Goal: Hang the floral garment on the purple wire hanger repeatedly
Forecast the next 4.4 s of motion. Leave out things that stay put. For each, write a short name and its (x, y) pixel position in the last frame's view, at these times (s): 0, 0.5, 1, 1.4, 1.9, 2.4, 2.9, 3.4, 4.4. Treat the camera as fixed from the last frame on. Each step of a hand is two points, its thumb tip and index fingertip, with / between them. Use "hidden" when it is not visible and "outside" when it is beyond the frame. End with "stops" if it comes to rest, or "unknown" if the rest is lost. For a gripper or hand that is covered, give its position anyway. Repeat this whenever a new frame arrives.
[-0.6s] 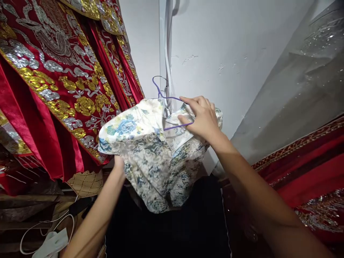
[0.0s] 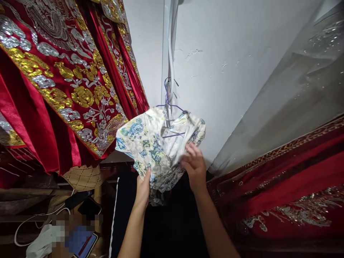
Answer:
white and blue floral garment: (159, 152) (156, 148) (156, 146) (166, 147) (167, 147) (160, 145) (173, 153) (169, 186) (162, 161)
left hand: (149, 168)/(148, 164) (153, 174)/(152, 166) (158, 177)/(154, 169) (167, 177)/(167, 182) (165, 128)/(166, 122) (115, 131)/(120, 133) (148, 156)/(150, 158) (162, 159)/(167, 160) (138, 131)/(145, 128)
right hand: (183, 159)/(187, 145) (167, 167)/(167, 169) (166, 173)/(168, 182) (170, 138)/(169, 146) (171, 122)/(170, 131) (168, 152)/(168, 161) (183, 168)/(184, 179) (164, 175)/(160, 167) (181, 143)/(179, 139)

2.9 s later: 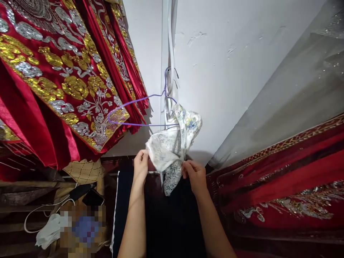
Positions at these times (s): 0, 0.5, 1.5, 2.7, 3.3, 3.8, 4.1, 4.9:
white and blue floral garment: (173, 147) (169, 179) (162, 155) (169, 152) (133, 180) (165, 145) (169, 147) (162, 145)
purple wire hanger: (163, 110) (163, 110) (163, 110) (150, 113) (149, 136) (173, 107) (176, 110) (176, 110)
left hand: (148, 150)/(150, 152) (162, 154)/(167, 154) (137, 124)/(144, 122) (146, 106)/(152, 98) (149, 92)/(172, 113) unknown
right hand: (183, 161)/(184, 172) (164, 169)/(159, 161) (182, 137)/(179, 133) (167, 124)/(163, 130) (163, 149)/(172, 116) (184, 123)/(195, 92) (183, 152)/(180, 141) (170, 168)/(173, 178)

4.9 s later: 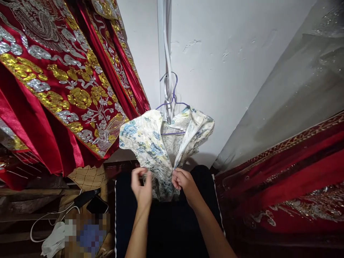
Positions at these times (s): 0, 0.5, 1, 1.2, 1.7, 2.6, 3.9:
white and blue floral garment: (164, 149) (176, 147) (171, 149) (170, 147) (171, 148) (179, 173) (181, 151)
left hand: (149, 172)/(144, 169) (172, 175)/(173, 179) (169, 132)/(168, 123) (166, 116)/(166, 117) (127, 150)/(131, 147) unknown
right hand: (172, 171)/(176, 181) (180, 130)/(181, 139) (177, 124)/(175, 133) (174, 131)/(173, 139) (173, 169)/(173, 180) (182, 153)/(177, 149) (225, 123)/(221, 126)

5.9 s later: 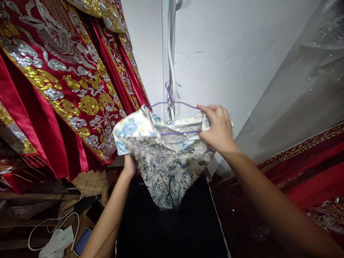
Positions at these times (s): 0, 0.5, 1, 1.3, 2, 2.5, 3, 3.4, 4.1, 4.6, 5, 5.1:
white and blue floral garment: (169, 154) (165, 153) (159, 154) (168, 148) (172, 153) (160, 152) (186, 161) (189, 183) (167, 166) (170, 163) (172, 165) (177, 160)
right hand: (202, 127)/(197, 105) (177, 158)/(173, 153) (175, 176)/(175, 185) (171, 174)/(170, 182) (172, 126)/(169, 134) (172, 170)/(173, 180) (190, 163)/(172, 168) (186, 171)/(183, 169) (197, 139)/(189, 134) (193, 139)/(189, 141) (198, 139)/(194, 129) (211, 131)/(218, 110)

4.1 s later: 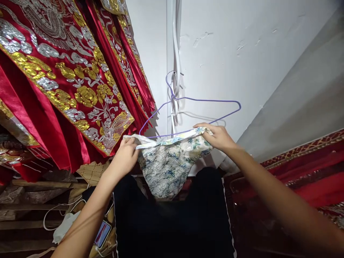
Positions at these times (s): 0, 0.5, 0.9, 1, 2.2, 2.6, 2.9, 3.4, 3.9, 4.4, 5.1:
white and blue floral garment: (169, 159) (172, 156) (174, 159) (180, 154) (176, 145) (191, 140) (154, 194) (161, 164) (165, 148) (171, 150) (169, 149)
purple wire hanger: (180, 116) (180, 116) (180, 115) (181, 114) (172, 114) (168, 113) (143, 152) (187, 132) (177, 115) (185, 112) (185, 112)
left hand: (139, 148)/(140, 151) (143, 133)/(144, 137) (151, 118)/(156, 115) (150, 117)/(155, 118) (146, 111)/(144, 116) (153, 102)/(153, 105) (150, 109)/(165, 115) unknown
right hand: (202, 132)/(193, 128) (197, 132)/(193, 134) (203, 133)/(199, 122) (217, 124)/(226, 101) (223, 116)/(209, 115) (288, 87)/(214, 96) (179, 160)/(179, 125) (200, 147)/(207, 120) (201, 135)/(199, 111) (189, 171)/(188, 178) (183, 173)/(181, 183)

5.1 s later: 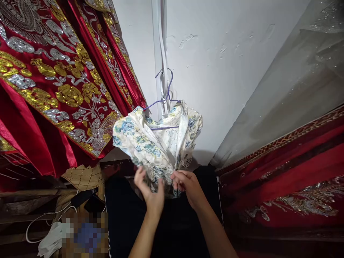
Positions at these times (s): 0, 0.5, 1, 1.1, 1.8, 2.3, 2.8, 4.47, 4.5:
white and blue floral garment: (160, 147) (168, 139) (168, 144) (168, 145) (173, 149) (162, 182) (166, 166) (204, 149) (205, 149)
purple wire hanger: (167, 114) (167, 114) (167, 114) (167, 114) (167, 114) (167, 114) (167, 114) (191, 98) (192, 98)
left hand: (159, 176)/(147, 168) (173, 176)/(174, 179) (173, 117)/(177, 113) (168, 110)/(170, 112) (140, 151)/(141, 151) (159, 151)/(159, 144) (159, 169)/(150, 175) (135, 108)/(135, 103) (135, 108)/(134, 103)
right hand: (173, 170)/(171, 180) (182, 116)/(178, 123) (177, 115)/(172, 124) (173, 122)/(171, 131) (181, 159)/(182, 170) (161, 167)/(155, 167) (172, 125)/(177, 131) unknown

